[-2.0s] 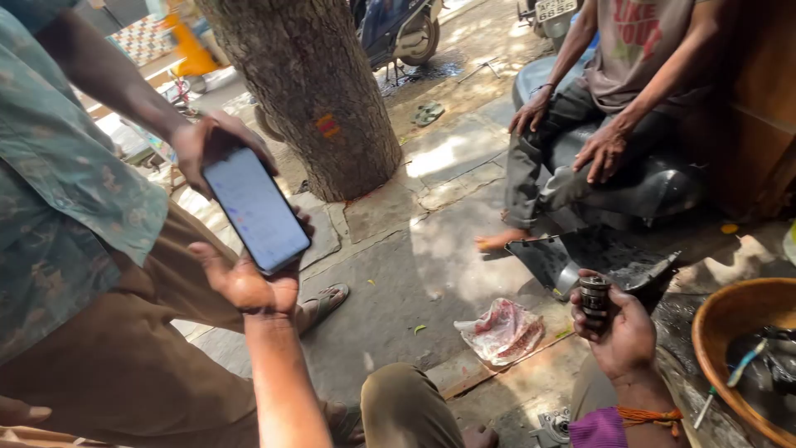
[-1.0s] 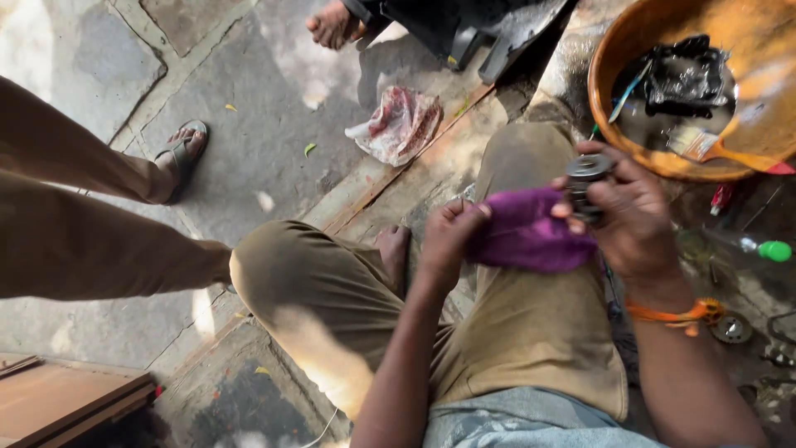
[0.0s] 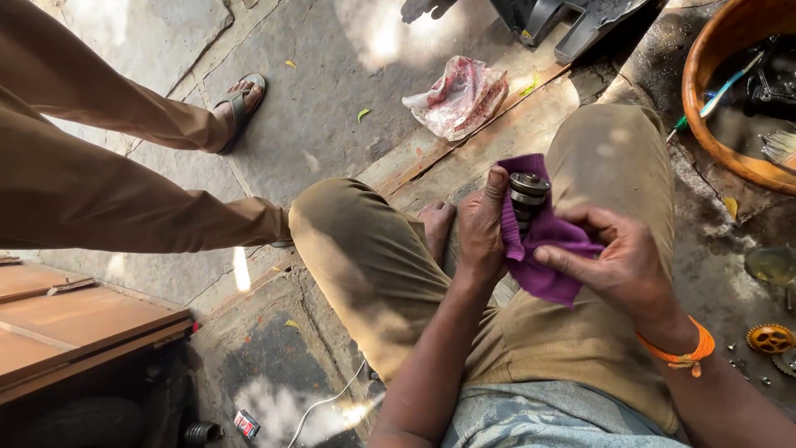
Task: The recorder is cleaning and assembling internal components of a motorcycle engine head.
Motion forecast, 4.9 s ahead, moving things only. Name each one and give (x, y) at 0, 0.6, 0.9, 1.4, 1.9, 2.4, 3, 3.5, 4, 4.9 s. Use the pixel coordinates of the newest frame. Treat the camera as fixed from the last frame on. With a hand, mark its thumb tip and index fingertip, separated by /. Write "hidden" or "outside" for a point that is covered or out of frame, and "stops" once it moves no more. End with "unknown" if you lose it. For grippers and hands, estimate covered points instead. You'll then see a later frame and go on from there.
steel camshaft: (527, 199) (526, 185) (530, 163) (511, 220) (551, 211) (546, 240) (541, 273) (480, 252) (498, 261) (477, 241)
purple cloth: (545, 243) (539, 207) (555, 182) (541, 233) (585, 171) (499, 237) (560, 276) (516, 267) (555, 309) (509, 248)
left hand: (493, 175)/(531, 193) (502, 168)/(522, 166) (533, 213)/(515, 173) (550, 217)/(516, 191) (541, 207)/(522, 193) (494, 206)/(504, 207) (532, 254)/(527, 261) (470, 220)/(481, 238) (481, 242)/(483, 252) (478, 211)/(481, 236)
right hand: (542, 261)/(546, 219) (541, 234)/(545, 210) (546, 199)/(558, 156) (552, 194)/(528, 199) (609, 154)/(593, 170) (517, 257)/(501, 226) (541, 237)/(516, 238) (548, 257)/(545, 222) (532, 232)/(502, 222) (533, 266)/(533, 245)

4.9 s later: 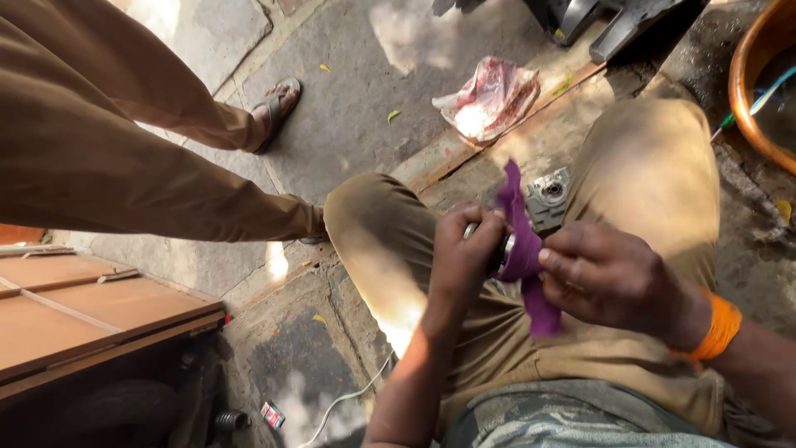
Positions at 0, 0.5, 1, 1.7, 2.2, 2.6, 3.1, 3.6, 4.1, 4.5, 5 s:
steel camshaft: (493, 244) (523, 240) (508, 212) (658, 261) (694, 281) (641, 253) (663, 265) (656, 250) (646, 316) (614, 285) (601, 277)
purple cloth: (525, 251) (644, 269) (696, 297) (749, 326) (749, 326) (749, 326) (749, 326) (749, 326) hidden hidden hidden
aluminium engine cylinder head: (547, 199) (547, 199) (547, 199) (547, 199) (545, 214) (547, 144) (556, 244) (550, 274) (558, 264) (555, 264) (545, 254)
left hand: (494, 213)/(497, 238) (509, 218)/(511, 230) (483, 191)/(493, 199) (525, 161)/(500, 140) (525, 203)/(525, 214) (530, 172)/(529, 174) (594, 314)/(530, 272) (541, 342)/(521, 331) (530, 286)/(526, 250) (559, 294)/(544, 259) (555, 293)/(535, 256)
right hand: (550, 269)/(550, 248) (544, 223)/(537, 207) unknown

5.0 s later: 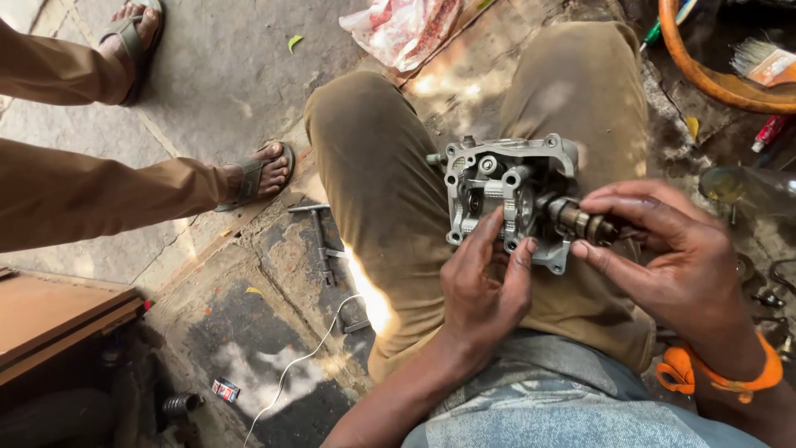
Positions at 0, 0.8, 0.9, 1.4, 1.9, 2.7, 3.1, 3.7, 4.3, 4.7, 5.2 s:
steel camshaft: (577, 221) (539, 213) (534, 214) (528, 200) (547, 215) (523, 215) (523, 216) (519, 215) (526, 219) stops
aluminium engine cylinder head: (510, 199) (509, 201) (511, 200) (510, 191) (537, 205) (520, 205) (522, 202) (514, 206) (519, 207) stops
left hand: (529, 247)/(503, 208) (472, 238)/(448, 200) (465, 230)/(444, 194) (480, 225)/(451, 184) (514, 252)/(483, 215) (488, 240)/(459, 222) (490, 244)/(459, 223) (484, 241)/(451, 212) (487, 243)/(455, 208) stops
right hand: (578, 253)/(584, 210) (533, 232)/(562, 208) (532, 237)/(556, 214) (535, 243)/(551, 221) (577, 239)/(594, 194) (558, 244)/(558, 193) (561, 245)/(560, 203) (551, 237)/(556, 196) (554, 255)/(556, 208) (556, 256)/(557, 215) (554, 258)/(559, 207)

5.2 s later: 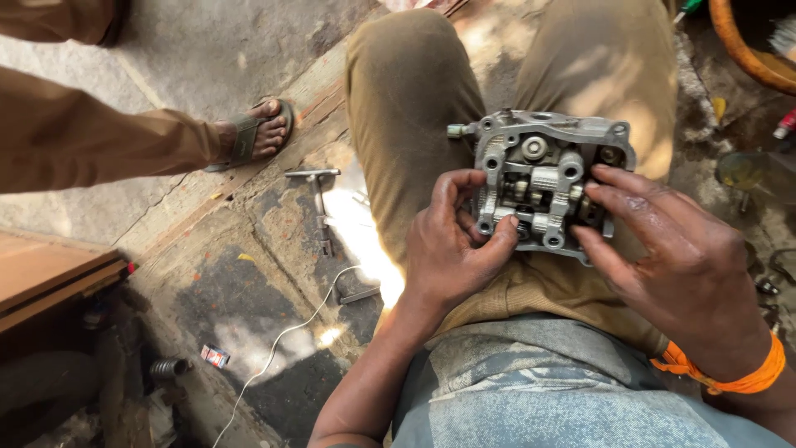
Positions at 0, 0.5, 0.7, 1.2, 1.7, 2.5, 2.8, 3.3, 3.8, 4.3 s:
steel camshaft: (555, 197) (566, 195) (566, 196) (566, 196) (573, 200) (557, 198) (553, 192) (552, 192) (564, 187) (584, 191)
aluminium engine cylinder head: (552, 183) (552, 177) (553, 179) (558, 178) (565, 181) (555, 189) (553, 186) (551, 182) (552, 180) (580, 185)
left hand: (513, 221)/(479, 178) (518, 208)/(490, 176) (514, 209)/(488, 176) (513, 211)/(490, 179) (516, 209)/(499, 170) (504, 202)/(486, 164) (504, 201)/(488, 165) (502, 200)/(485, 162) (496, 191)/(483, 157) (573, 223)/(538, 183)
right hand: (583, 240)/(596, 184) (595, 236)/(616, 171) (593, 233)/(608, 179) (595, 241)/(606, 192) (595, 238)/(611, 195) (575, 235)/(592, 186) (577, 232)/(592, 178) (571, 228)/(585, 176) (586, 224)/(613, 175) (672, 210)/(690, 185)

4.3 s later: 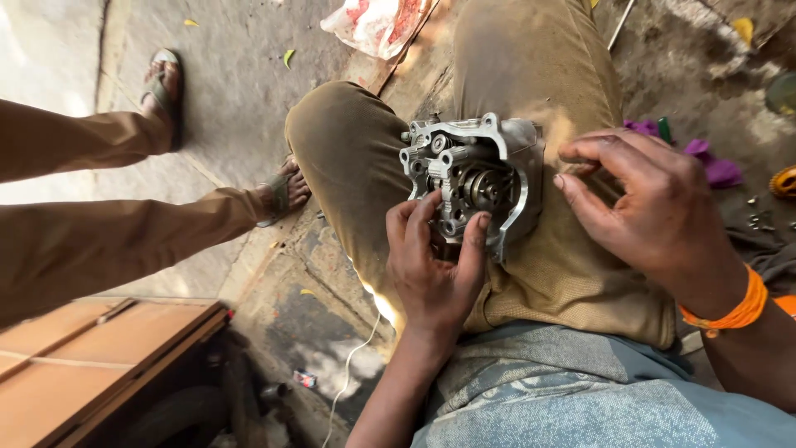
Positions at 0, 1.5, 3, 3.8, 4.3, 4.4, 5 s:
steel camshaft: (480, 188) (465, 233) (475, 235) (484, 237) (493, 240) (494, 238) (454, 226)
aluminium engine cylinder head: (475, 184) (475, 209) (475, 222) (483, 225) (494, 231) (498, 229) (465, 216)
left hand: (480, 219)/(439, 193) (472, 270)/(435, 233) (495, 272)/(394, 212) (500, 271)/(417, 211) (508, 275)/(430, 208) (513, 276)/(433, 206) (449, 254)/(434, 213)
right hand: (565, 181)/(570, 154) (519, 250)/(528, 180) (530, 248)/(505, 181) (541, 237)/(473, 188) (538, 244)/(489, 192) (548, 231)/(499, 179) (477, 289)/(459, 174)

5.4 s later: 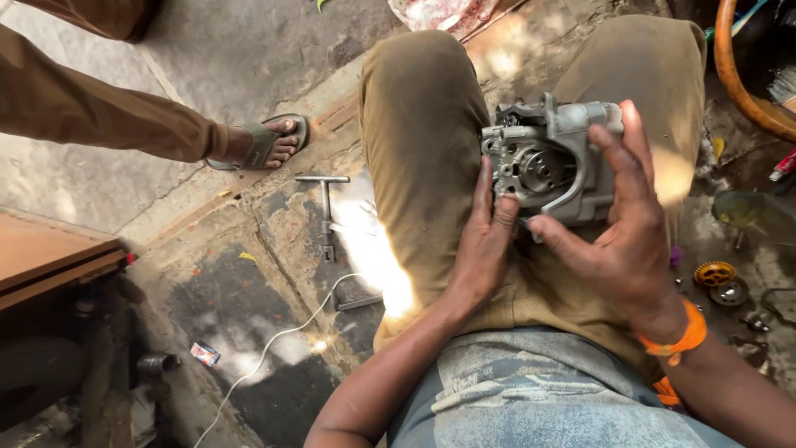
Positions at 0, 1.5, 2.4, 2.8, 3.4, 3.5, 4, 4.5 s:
steel camshaft: (537, 168) (521, 146) (518, 134) (518, 138) (509, 135) (507, 132) (519, 131) (541, 128)
aluminium engine cylinder head: (553, 165) (515, 148) (506, 136) (510, 132) (509, 128) (509, 125) (511, 124) (521, 123)
left hand: (511, 194)/(486, 157) (510, 220)/(482, 173) (504, 210)/(485, 163) (503, 211)/(485, 163) (507, 209)/(489, 163) (507, 209)/(489, 164) (506, 212)/(487, 163) (489, 208)/(486, 162)
right hand: (533, 225)/(594, 126) (526, 172)/(551, 122) (532, 153)/(549, 99) (535, 164)/(541, 106) (525, 152)/(524, 113) (523, 150)/(520, 111) (533, 157)/(543, 100) (558, 150)/(556, 106)

